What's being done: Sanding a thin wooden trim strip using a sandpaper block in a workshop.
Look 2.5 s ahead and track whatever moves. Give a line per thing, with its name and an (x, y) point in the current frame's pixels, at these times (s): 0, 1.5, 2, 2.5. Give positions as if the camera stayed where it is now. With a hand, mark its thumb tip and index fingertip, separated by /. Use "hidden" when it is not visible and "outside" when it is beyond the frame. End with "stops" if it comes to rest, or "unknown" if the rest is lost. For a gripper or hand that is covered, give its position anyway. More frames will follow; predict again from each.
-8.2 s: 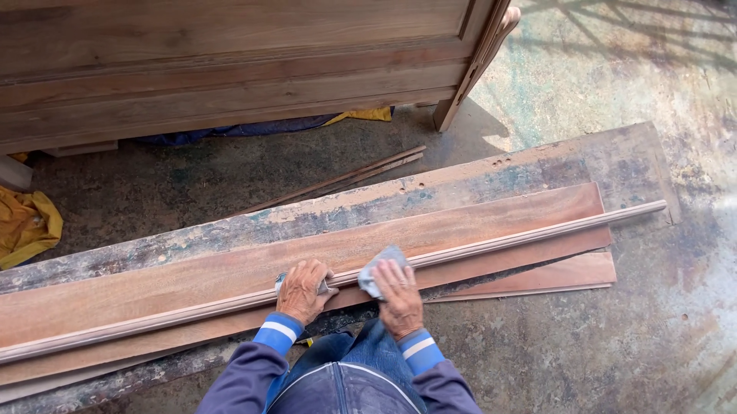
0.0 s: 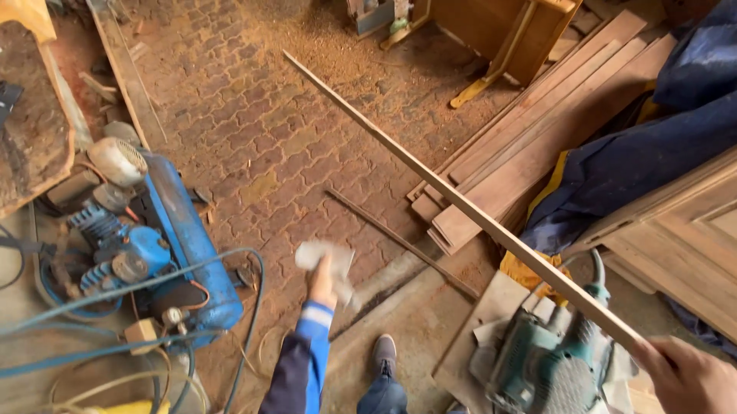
pale wooden trim strip: (472, 212) (438, 168) (453, 207) (455, 203)
right hand: (636, 353)/(642, 361) (498, 236)/(501, 229) (487, 253)/(493, 251) (485, 259)/(499, 259)

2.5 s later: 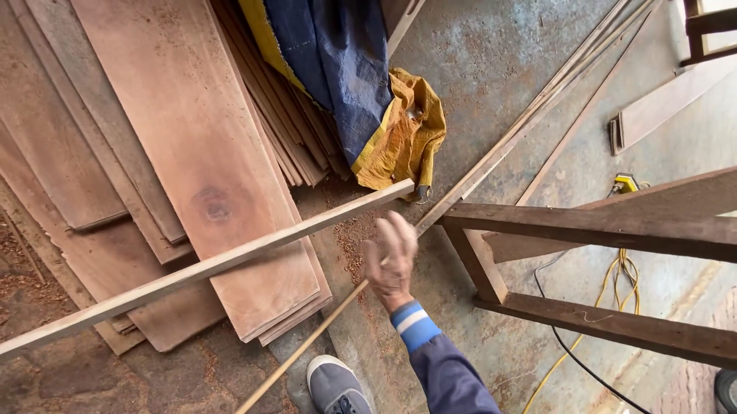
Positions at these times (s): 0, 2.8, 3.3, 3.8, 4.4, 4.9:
long brown wooden trim strip: (449, 201) outside outside outside outside outside
right hand: (373, 240)/(389, 219) outside outside outside outside outside

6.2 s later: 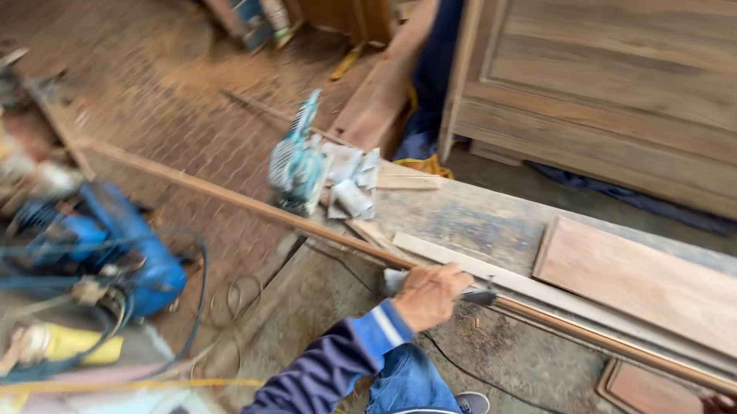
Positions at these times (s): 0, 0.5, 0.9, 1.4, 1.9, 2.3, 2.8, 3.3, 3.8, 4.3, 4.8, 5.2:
long brown wooden trim strip: (472, 293) (513, 301) (513, 294) (586, 302) (724, 339) outside outside outside outside outside outside outside
folded gray sandpaper: (443, 287) (520, 304) (502, 294) (556, 303) outside (614, 309) (609, 312) (591, 313) (526, 312) (539, 320) (554, 330) (623, 325)
gray sandpaper piece: hidden hidden hidden (563, 316) outside outside outside outside outside outside outside outside
left hand: (450, 287)/(459, 288) (509, 304)/(512, 302) (511, 292)/(515, 291) (568, 305)/(567, 307) (661, 408)/(656, 385) (614, 331)/(641, 306) (609, 340)/(639, 322) (592, 330)/(614, 319) (530, 314)/(536, 310) unknown

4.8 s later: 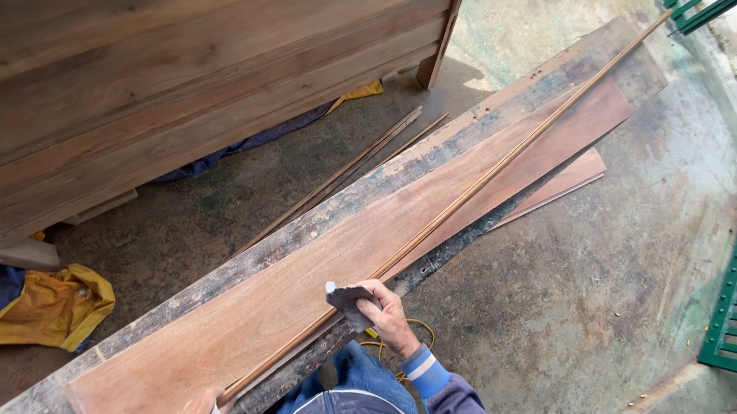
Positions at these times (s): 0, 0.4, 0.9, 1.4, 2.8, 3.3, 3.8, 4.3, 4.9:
long brown wooden trim strip: (409, 247) (347, 277) (290, 322) (305, 308) (359, 265) (379, 249) (388, 244) (341, 286) (321, 304)
gray sandpaper piece: (349, 301) (414, 246) (319, 292) (271, 332) (306, 307) (317, 296) (360, 252) (382, 238) (349, 268)
right hand: (359, 304)/(352, 294) (417, 261)/(417, 247) (327, 310)/(325, 292) (285, 346)/(279, 327) (322, 308)/(312, 300) (331, 297)/(320, 292) (363, 259)/(353, 254) (378, 262)/(368, 254) (348, 290)/(338, 282)

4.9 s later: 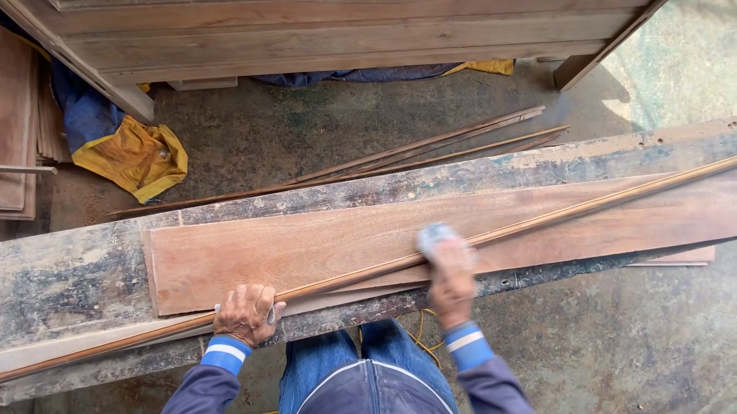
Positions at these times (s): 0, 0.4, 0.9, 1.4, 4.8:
long brown wooden trim strip: (397, 266) (402, 263) (396, 267) (326, 286) hidden
gray sandpaper piece: (439, 243) (464, 232) (425, 245) (352, 270) (554, 227)
right hand: (427, 264)/(422, 252) (448, 252)/(445, 239) (422, 263)/(419, 248) (362, 287)/(352, 271) (581, 232)/(576, 229)

